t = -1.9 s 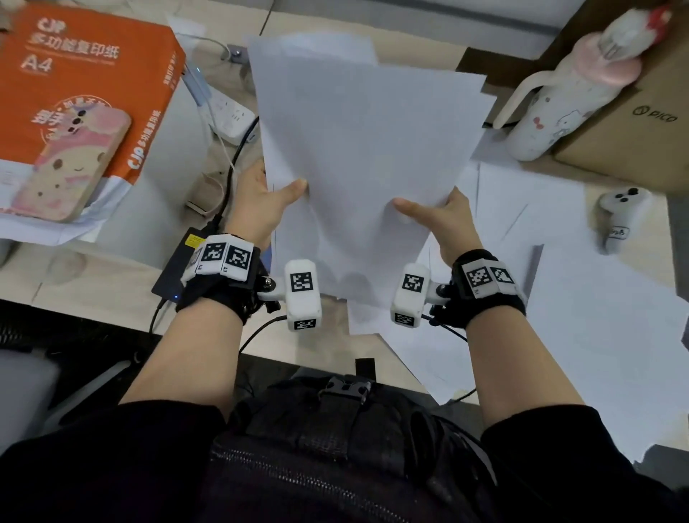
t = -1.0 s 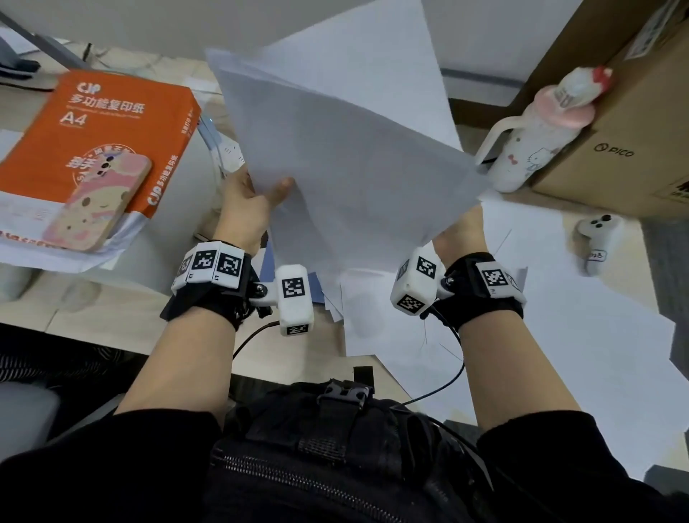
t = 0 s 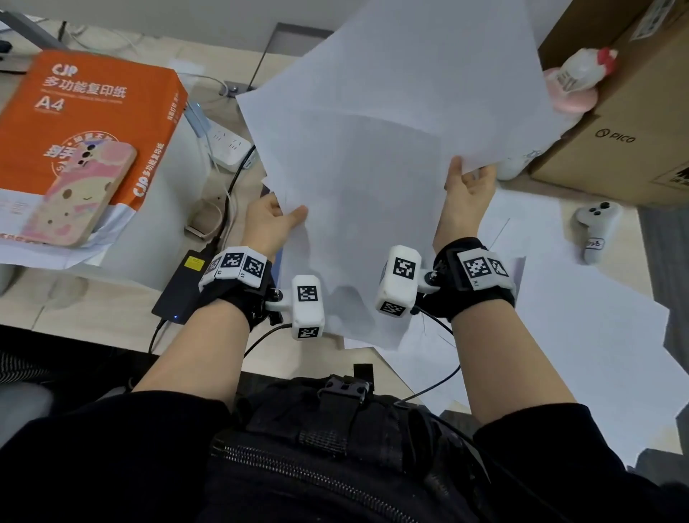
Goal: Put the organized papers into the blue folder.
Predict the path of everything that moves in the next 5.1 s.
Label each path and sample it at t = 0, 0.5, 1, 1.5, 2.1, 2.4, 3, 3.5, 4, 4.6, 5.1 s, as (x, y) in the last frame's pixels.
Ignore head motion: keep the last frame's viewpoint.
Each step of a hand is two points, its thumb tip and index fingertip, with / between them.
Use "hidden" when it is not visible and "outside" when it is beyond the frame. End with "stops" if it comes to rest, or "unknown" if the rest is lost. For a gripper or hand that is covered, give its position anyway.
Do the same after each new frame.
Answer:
stack of white paper sheets: (371, 173) (389, 153) (389, 128) (367, 155) (369, 127) (369, 81) (371, 85) (367, 162) (365, 159) (405, 168) (437, 249)
left hand: (304, 209)/(301, 199) (245, 220)/(238, 218) (267, 164)/(263, 158) (305, 170)/(305, 148) (295, 149)/(285, 125) (285, 119)/(271, 87) (295, 112)/(283, 91) (324, 162)/(314, 141) (333, 182)/(319, 157) (353, 200)/(342, 175) (348, 273)/(324, 256)
right hand: (454, 164)/(465, 151) (475, 135)/(482, 137) (485, 126)/(497, 130) (433, 161)/(432, 168) (428, 133)/(466, 115) (429, 122)/(454, 94) (411, 139)/(424, 121) (390, 193)/(401, 172) (379, 193)/(389, 171) (425, 201)/(435, 188) (457, 257)/(469, 255)

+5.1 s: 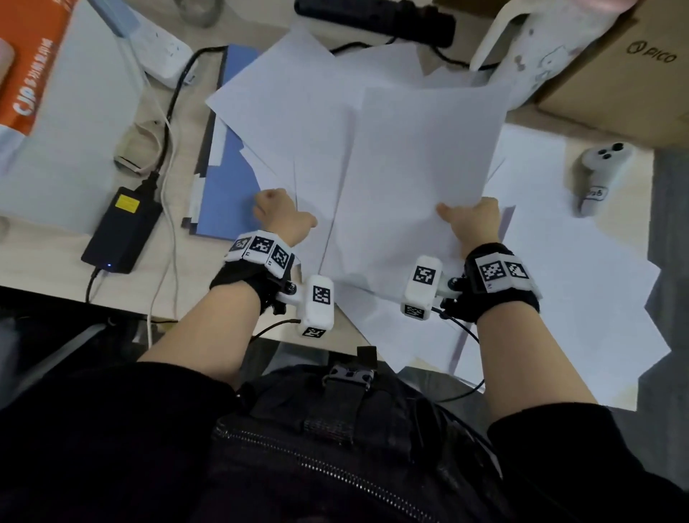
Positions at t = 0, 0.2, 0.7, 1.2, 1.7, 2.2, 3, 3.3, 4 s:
stack of white paper sheets: (415, 194) (409, 200) (418, 178) (424, 175) (396, 165) (390, 169) (388, 175) stops
bunch of loose white sheets: (301, 135) (303, 130) (313, 127) (322, 117) (293, 117) (297, 115) (306, 109) (310, 105) (320, 72)
left hand: (310, 219)/(284, 198) (319, 212)/(306, 194) (305, 173)/(298, 160) (340, 151)/(333, 144) (283, 171)/(265, 157) (304, 156)/(282, 147) (308, 147)/(290, 151) (310, 142)/(294, 146) (299, 123)/(298, 119)
right hand: (435, 204)/(450, 203) (433, 209)/(446, 208) (438, 193)/(448, 193) (446, 186)/(454, 184) (422, 175)/(428, 175) (410, 181)/(417, 182) (406, 185)/(419, 186) (406, 186)/(420, 189) (404, 188)/(412, 190)

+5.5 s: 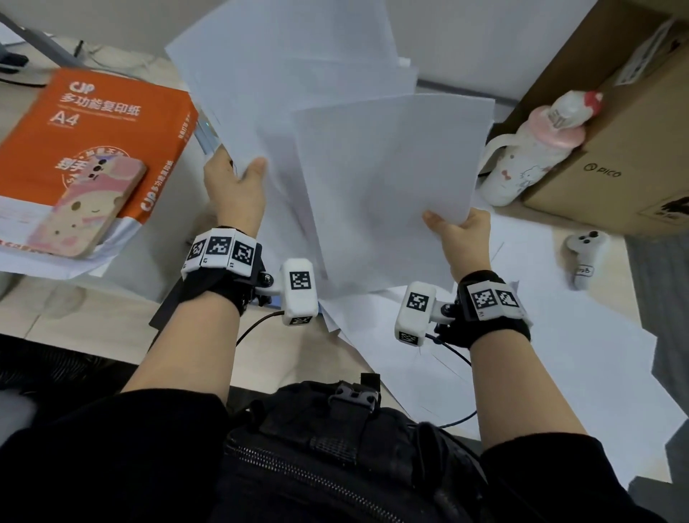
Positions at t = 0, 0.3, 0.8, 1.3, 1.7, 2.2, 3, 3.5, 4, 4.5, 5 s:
stack of white paper sheets: (388, 192) (398, 196) (426, 223) (406, 226) (396, 223) (376, 204) (428, 244) (418, 247) (378, 204) (407, 200) (379, 256)
bunch of loose white sheets: (285, 102) (302, 112) (334, 145) (371, 132) (366, 126) hidden hidden hidden hidden hidden hidden
left hand: (262, 160)/(256, 151) (271, 175)/(270, 167) (297, 196)/(297, 160) (319, 203)/(320, 189) (324, 201)/(323, 186) (309, 204)/(319, 190) (311, 234)/(310, 218) (281, 222)/(279, 217) (301, 196)/(310, 188) (282, 205)/(280, 195) (304, 251)/(290, 242)
right hand: (425, 214)/(428, 206) (439, 218)/(442, 211) (462, 237)/(464, 230) (443, 241)/(459, 241) (429, 236)/(436, 225) (414, 234)/(431, 216) (451, 272)/(450, 274) (441, 275)/(448, 273) (418, 227)/(430, 216) (430, 228)/(430, 224) (404, 264)/(417, 269)

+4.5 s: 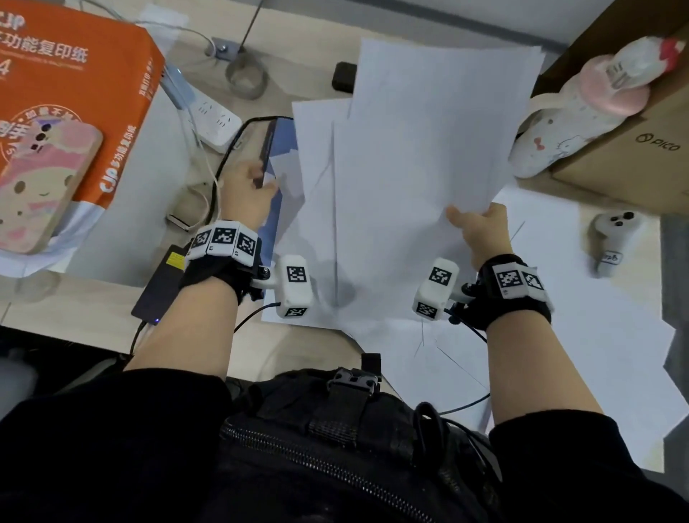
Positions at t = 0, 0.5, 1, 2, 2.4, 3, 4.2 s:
stack of white paper sheets: (422, 178) (384, 239) (381, 238) (385, 168) (403, 149) (383, 160) (393, 147)
left hand: (273, 181)/(270, 168) (300, 232)/(284, 219) (307, 233)/(307, 218) (294, 178)/(287, 139) (294, 146)/(297, 141) (289, 184)/(301, 156) outside/(305, 9)
right hand: (446, 213)/(447, 209) (413, 250)/(427, 252) (408, 257)/(418, 252) (411, 203)/(427, 181) (439, 184)/(455, 164) (413, 203)/(417, 184) (421, 188)/(436, 165)

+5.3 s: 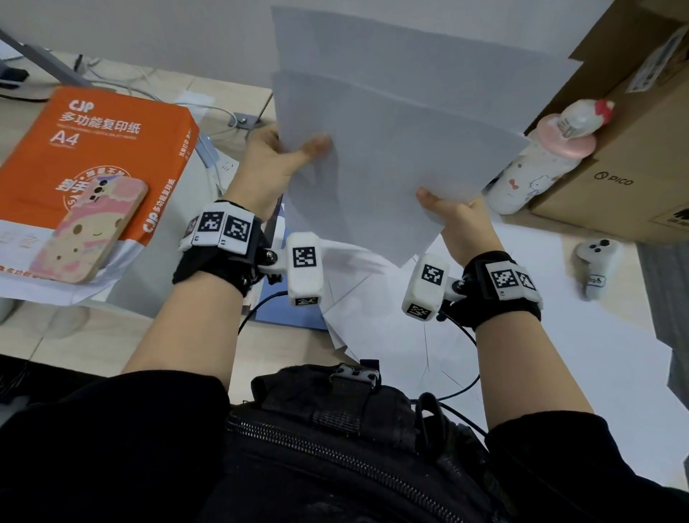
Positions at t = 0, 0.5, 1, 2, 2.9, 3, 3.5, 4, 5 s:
stack of white paper sheets: (382, 156) (371, 167) (368, 184) (374, 194) (404, 185) (433, 187) (561, 324) (583, 391) (577, 394)
left hand: (325, 144)/(323, 135) (331, 180)/(325, 160) (335, 177)/(322, 148) (337, 202)/(323, 179) (350, 192)/(343, 189) (375, 194)/(371, 189) (513, 301)/(516, 287) (535, 362)/(537, 360) (520, 365)/(530, 359)
right hand: (414, 195)/(421, 180) (401, 201)/(412, 174) (403, 197)/(412, 173) (393, 226)/(398, 199) (424, 230)/(424, 221) (447, 235)/(443, 230) (606, 361)/(606, 353) (646, 427)/(644, 408) (632, 433)/(629, 413)

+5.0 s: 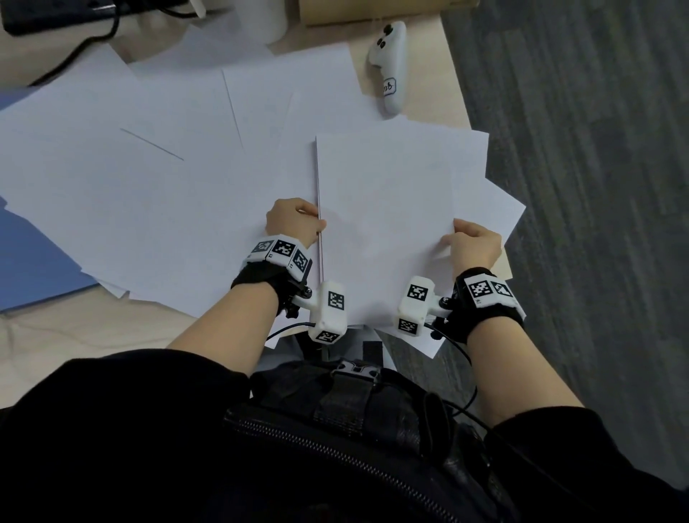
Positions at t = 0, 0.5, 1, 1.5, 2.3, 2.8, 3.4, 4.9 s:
bunch of loose white sheets: (91, 178) (91, 178) (91, 178) (76, 171) (81, 156) (76, 167) (16, 130) (42, 194)
left hand: (324, 225)/(325, 215) (275, 214)/(271, 204) (117, 257)/(69, 259) (84, 223)/(43, 225) (74, 195)/(47, 208) (60, 190)/(56, 191) (34, 178)/(33, 175) (35, 246)/(17, 223)
right hand: (449, 242)/(448, 223) (406, 208)/(411, 188) (215, 223)/(220, 203) (166, 214)/(184, 186) (153, 201)/(174, 172) (148, 201)/(171, 172) (76, 181)/(155, 186) (105, 227)/(181, 187)

